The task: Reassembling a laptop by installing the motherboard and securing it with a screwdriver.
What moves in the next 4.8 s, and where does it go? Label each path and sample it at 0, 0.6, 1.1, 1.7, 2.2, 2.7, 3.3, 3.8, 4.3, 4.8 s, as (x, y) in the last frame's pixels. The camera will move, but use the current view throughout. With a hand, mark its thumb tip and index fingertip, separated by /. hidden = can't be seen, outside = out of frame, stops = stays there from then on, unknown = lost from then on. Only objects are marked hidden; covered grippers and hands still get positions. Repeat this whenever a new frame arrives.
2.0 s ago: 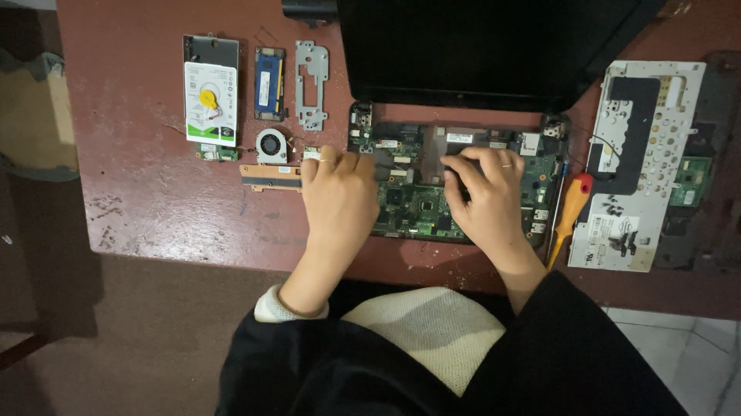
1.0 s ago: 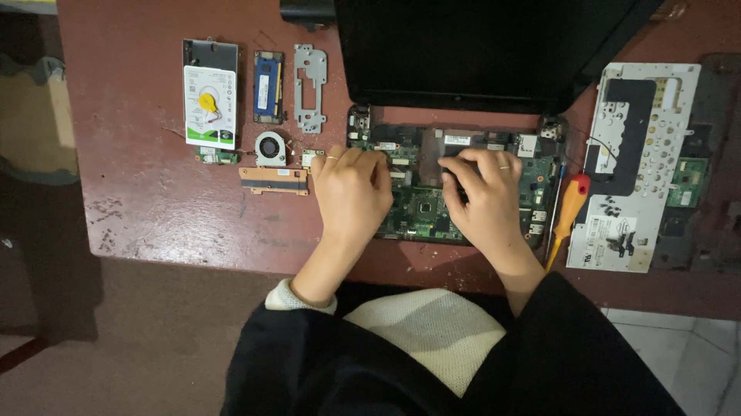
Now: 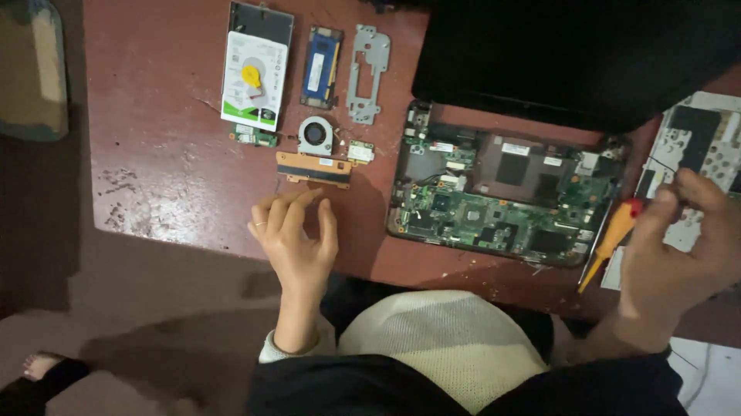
orange screwdriver with red cap: (611, 238) (611, 238) (611, 238) (611, 238) (611, 238) (611, 238) (611, 238) (611, 238) (645, 243) outside
left hand: (323, 198)/(320, 194) (300, 176)/(294, 170) (320, 142)/(318, 137) (409, 176)/(413, 172) (308, 154)/(304, 152) (324, 147)/(320, 144) (316, 150)/(310, 144) (500, 211)/(507, 204) (628, 291)/(609, 247) (662, 264)/(666, 259)
right hand: (675, 188)/(681, 176) (491, 189)/(492, 177) (466, 165)/(462, 164) (419, 190)/(420, 187) (451, 183)/(450, 180) (469, 183)/(465, 183) (538, 187)/(537, 186) (645, 247)/(658, 245) (640, 246)/(683, 233) outside

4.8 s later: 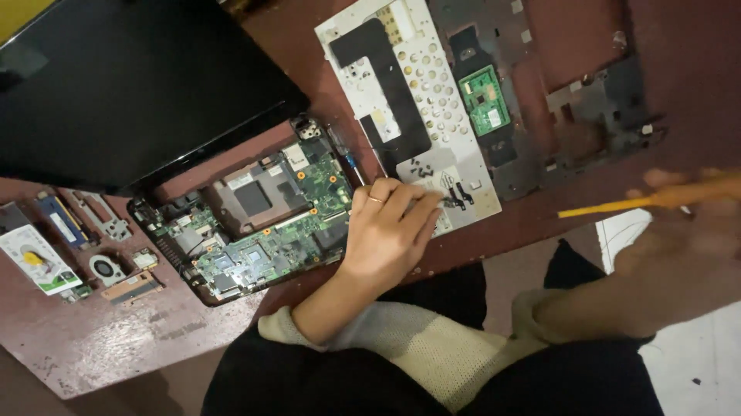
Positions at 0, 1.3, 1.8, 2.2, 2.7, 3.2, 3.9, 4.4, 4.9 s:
orange screwdriver with red cap: (683, 195) (499, 364) outside (335, 381) outside (186, 346) (125, 268) (98, 272) (78, 290)
small black screw: hidden (304, 357) (208, 348) (177, 325) (206, 291) (171, 274) hidden hidden hidden
left hand: (439, 202)/(438, 195) (287, 360)/(306, 345) (190, 348)/(214, 335) (171, 320)/(173, 316) (200, 293)/(207, 286) (180, 289)/(178, 269) (168, 265)/(151, 252) (135, 267)/(111, 243) (119, 275)/(91, 252)
right hand: (692, 174)/(685, 182) (487, 377)/(472, 335) outside/(294, 407) (337, 362)/(291, 331) (217, 389)/(197, 404) (225, 322)/outside (143, 258)/(87, 284) (101, 282)/(85, 271) (92, 295)/(46, 294)

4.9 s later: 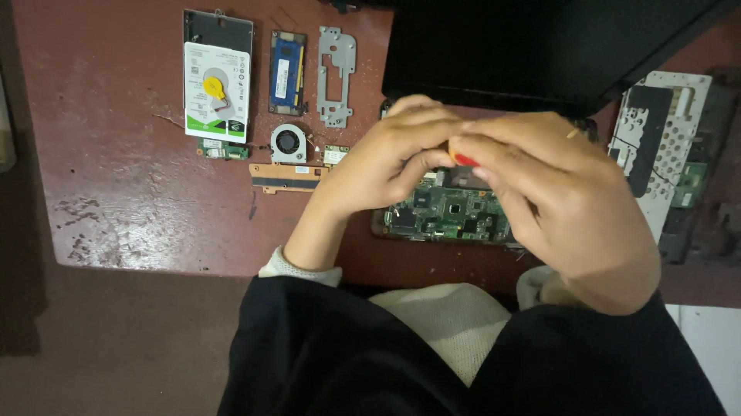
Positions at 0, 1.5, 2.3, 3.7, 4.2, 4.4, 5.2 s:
orange screwdriver with red cap: (460, 153) (466, 144) hidden outside outside outside outside
left hand: (457, 159)/(483, 127) (466, 166)/(463, 147) (457, 161)/(463, 144) (556, 241)/(570, 217) (631, 235)/(639, 236) (635, 230)/(646, 237) (696, 258)/(688, 260)
right hand: (479, 164)/(456, 139) (441, 111)/(495, 162) (417, 126)/(475, 173) (740, 337)/outside outside outside outside

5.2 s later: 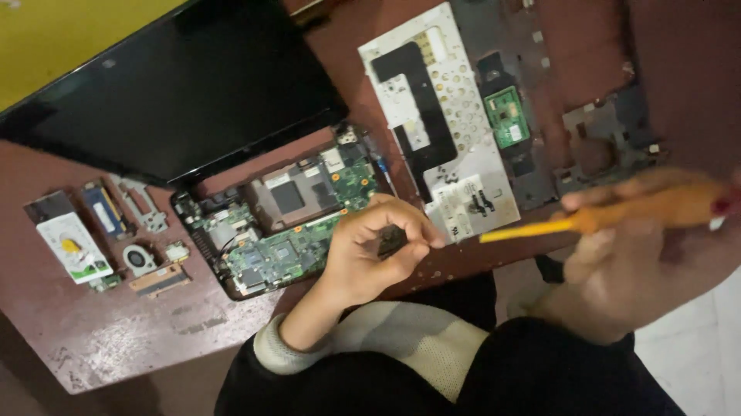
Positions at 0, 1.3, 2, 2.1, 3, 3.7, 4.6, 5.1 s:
orange screwdriver with red cap: (619, 215) (362, 357) (197, 267) (208, 256) (197, 257) (195, 255) (177, 264) (189, 257)
left hand: (428, 242)/(420, 247) (235, 312)/(236, 304) (250, 245)/(225, 224) (248, 245)/(224, 224) (231, 254)/(187, 218) (215, 292)/(196, 232) (222, 253)/(224, 236) (236, 257)/(214, 214)
right hand: (616, 208)/(699, 170) (362, 341)/(348, 334) (212, 260)/(184, 278) (217, 252)/(196, 260) (195, 275)/(205, 249) (174, 252)/(218, 255) (187, 282)/(157, 248) (167, 259)/(201, 251)

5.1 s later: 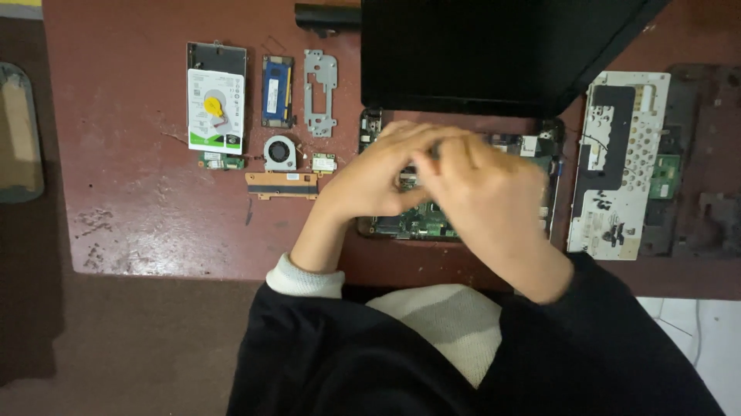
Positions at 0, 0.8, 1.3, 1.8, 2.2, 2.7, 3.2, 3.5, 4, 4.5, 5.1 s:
orange screwdriver with red cap: (443, 166) (437, 168) (446, 176) (451, 176) (461, 174) (603, 196) (558, 224) (558, 221) stops
left hand: (432, 188)/(458, 140) (396, 224)/(375, 171) (395, 224)/(372, 169) (397, 224)/(373, 170) (394, 224)/(375, 172) (393, 227)/(375, 173) (396, 228)/(382, 177) (394, 229)/(380, 182) (389, 229)/(375, 179) (387, 230)/(374, 181) (391, 224)/(373, 173)
right hand: (410, 158)/(454, 165) (455, 179)/(445, 178) (420, 161)/(458, 166) (441, 182)/(445, 171) (442, 169)/(469, 163) (591, 171)/(637, 152) (556, 218)/(571, 185) (500, 185)/(508, 173) (377, 150)/(379, 145) stops

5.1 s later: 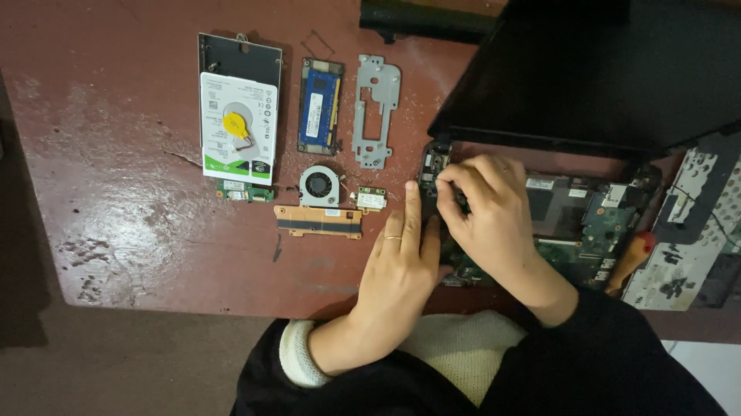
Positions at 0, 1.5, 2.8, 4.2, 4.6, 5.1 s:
left hand: (443, 261)/(434, 209) (477, 244)/(464, 193) (431, 172)/(441, 157) (460, 190)/(467, 179) (454, 184)/(460, 173) (427, 198)/(443, 181)
right hand: (441, 179)/(444, 179) (479, 236)/(485, 201) (490, 274)/(489, 253) (494, 285)/(489, 271) (495, 284)/(488, 270) (492, 278)/(488, 271)

